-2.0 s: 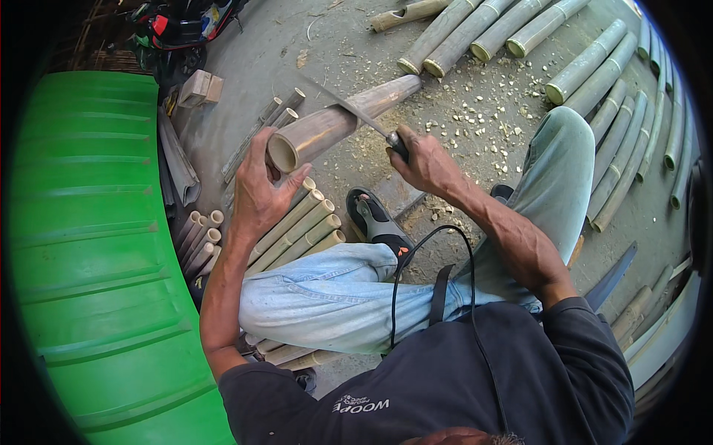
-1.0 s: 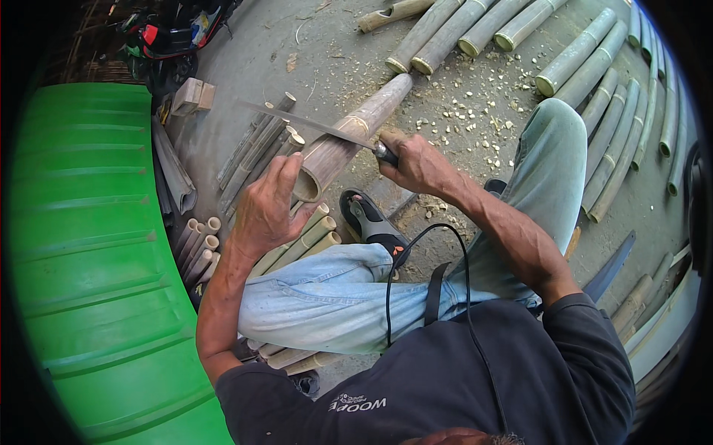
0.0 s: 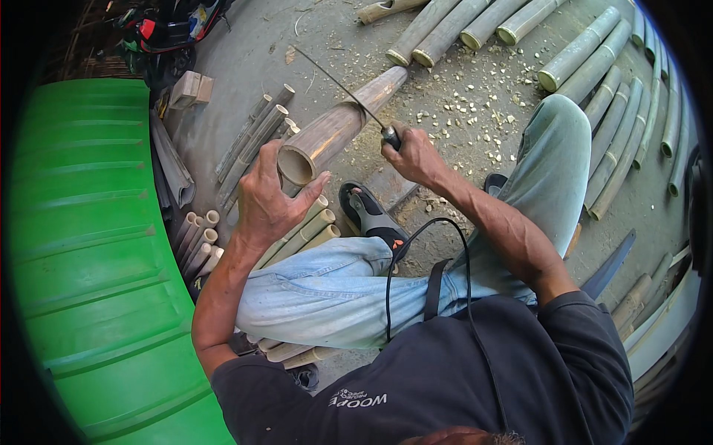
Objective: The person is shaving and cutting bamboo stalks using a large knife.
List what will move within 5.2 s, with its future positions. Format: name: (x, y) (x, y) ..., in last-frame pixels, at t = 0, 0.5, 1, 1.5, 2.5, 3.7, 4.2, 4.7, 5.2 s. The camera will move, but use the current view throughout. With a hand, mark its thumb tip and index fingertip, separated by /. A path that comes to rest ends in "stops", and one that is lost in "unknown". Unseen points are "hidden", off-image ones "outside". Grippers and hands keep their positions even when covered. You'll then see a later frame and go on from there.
notched gray-brown bamboo tube: (345, 122) (342, 123) (272, 119) (261, 128) (279, 188) (282, 179) stops
large black-handled knife: (351, 96) (325, 117) (389, 91) (400, 99) (387, 131) (380, 158) (368, 143) (367, 133) (374, 142)
left hand: (324, 183)/(287, 146) (320, 177)/(284, 148) (219, 135)/(201, 130) (211, 125)/(179, 119) (247, 182)/(250, 188) (260, 163)/(259, 166) stops
right hand: (387, 150)/(393, 146) (381, 155)/(387, 151) (400, 132)/(411, 129) (411, 136)/(419, 139) (413, 161)/(421, 154) (408, 180)/(412, 173) (398, 172)/(404, 166) (395, 170)/(403, 163) (405, 172)/(411, 168)

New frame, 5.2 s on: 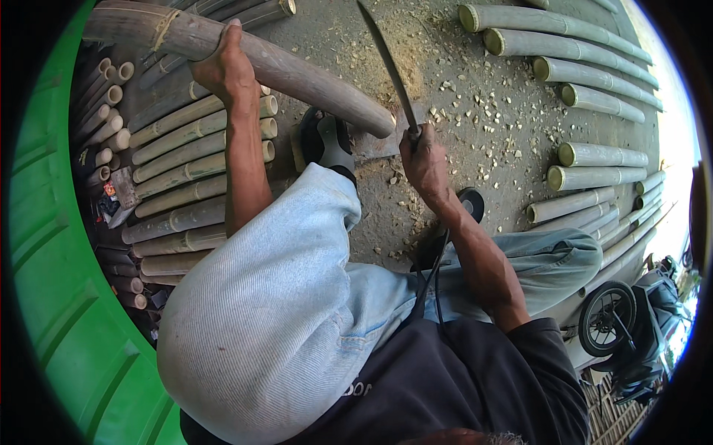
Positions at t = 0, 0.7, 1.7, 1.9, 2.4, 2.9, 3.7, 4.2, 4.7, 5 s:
notched gray-brown bamboo tube: (248, 58) (241, 70) (241, 73) (244, 71) (244, 69) (246, 71) (238, 81) stops
large black-handled knife: (397, 80) (387, 79) (391, 93) (401, 81) (401, 108) (394, 113) (391, 73) (398, 77) (389, 71) (384, 105)
left hand: (236, 21)/(228, 22) (226, 45)/(223, 40) (222, 41)/(219, 40) (223, 39)/(215, 40) (228, 39)/(216, 39) (227, 47)/(229, 42) (213, 50)/(208, 51) (213, 52)/(213, 48) (214, 49)/(199, 55) (215, 47)/(197, 55)
right hand: (409, 137)/(419, 137) (403, 139)/(415, 138) (406, 148)/(417, 144) (411, 139)/(421, 137) (411, 151)/(420, 150) (408, 153)/(419, 151) (402, 143)/(414, 141) (402, 144)/(414, 144) (400, 145)/(412, 139) (401, 154)/(412, 153)

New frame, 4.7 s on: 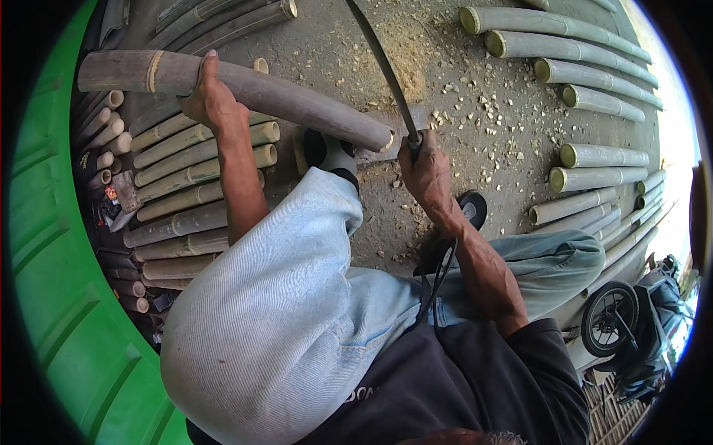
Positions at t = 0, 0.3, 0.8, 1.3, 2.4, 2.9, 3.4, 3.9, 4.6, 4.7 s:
large black-handled knife: (390, 76) (385, 110) (388, 96) (392, 75) (405, 73) (389, 95) (397, 119) (397, 78) (396, 118) (388, 96)
left hand: (214, 54)/(199, 61) (215, 53)/(197, 61) (206, 63)/(205, 64) (206, 65)/(207, 63) (198, 64)/(196, 64) (208, 58)/(198, 60) (207, 60)/(212, 54) (209, 57)/(200, 65) (211, 55)/(205, 57) (205, 66)/(208, 62)
right hand: (402, 150)/(414, 143) (404, 159)/(415, 158) (406, 154)/(417, 155) (402, 145)/(414, 147) (406, 146)/(417, 141) (408, 148)/(420, 147) (408, 161)/(418, 160) (406, 148)/(419, 141) (411, 156)/(420, 154) (407, 151)/(417, 150)

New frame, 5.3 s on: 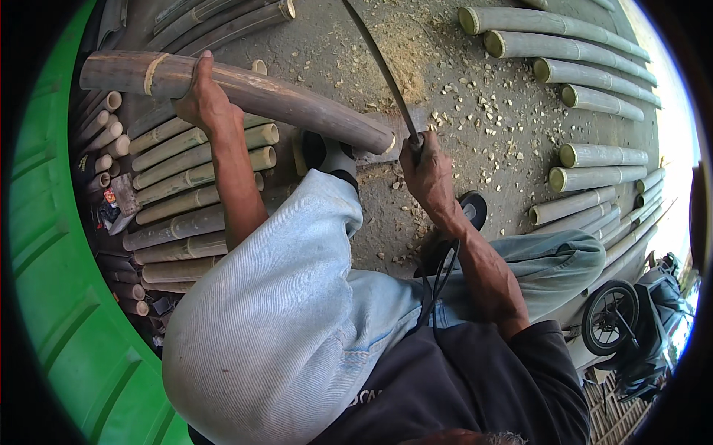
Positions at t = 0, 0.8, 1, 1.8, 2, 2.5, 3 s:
notched gray-brown bamboo tube: (242, 89) (240, 91) (236, 91) (241, 90) (238, 93) (283, 98) (332, 65)
large black-handled knife: (389, 78) (389, 103) (407, 79) (393, 112) (402, 80) (431, 100) (485, 83)
left hand: (208, 54)/(195, 59) (200, 66)/(203, 62) (198, 68)/(209, 60) (195, 64)/(194, 63) (192, 65)/(194, 65) (202, 74)/(211, 73) (285, 68)/(278, 71)
right hand: (403, 151)/(417, 145) (409, 156)/(417, 154) (410, 149)/(419, 148) (406, 162)/(416, 161) (409, 149)/(418, 149) (429, 129)/(420, 147) (453, 112)/(455, 128)

